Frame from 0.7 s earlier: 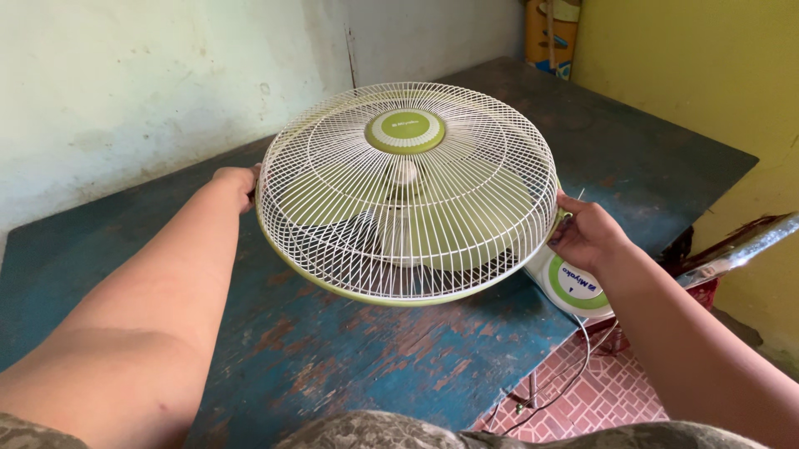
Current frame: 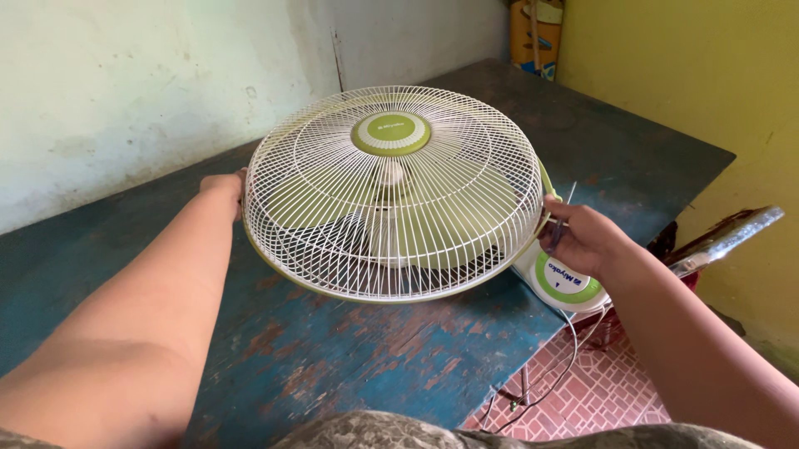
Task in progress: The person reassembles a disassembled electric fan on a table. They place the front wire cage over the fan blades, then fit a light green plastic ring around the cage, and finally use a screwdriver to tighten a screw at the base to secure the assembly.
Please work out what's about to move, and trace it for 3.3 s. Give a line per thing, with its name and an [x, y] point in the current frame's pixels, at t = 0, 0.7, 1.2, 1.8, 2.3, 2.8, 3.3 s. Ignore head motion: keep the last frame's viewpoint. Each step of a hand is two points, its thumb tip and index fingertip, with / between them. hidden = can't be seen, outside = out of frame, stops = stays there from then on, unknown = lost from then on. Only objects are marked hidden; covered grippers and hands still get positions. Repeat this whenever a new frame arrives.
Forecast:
light green plastic ring: [392, 301] [400, 303] [409, 313] [417, 315] [423, 298] [421, 293] [419, 291]
screwdriver: [559, 224] [561, 178] [550, 156] [565, 179] [572, 207] [568, 223] [559, 233]
left hand: [246, 167]/[244, 179] [259, 165]/[261, 181] [263, 168]/[265, 189] [254, 178]/[259, 190] [257, 204]/[261, 209] [258, 207]/[261, 215] [260, 218]/[263, 221]
right hand: [551, 198]/[541, 206] [546, 162]/[542, 175] [530, 160]/[529, 169] [547, 166]/[543, 175] [557, 181]/[554, 195] [554, 199]/[544, 207] [549, 214]/[545, 215]

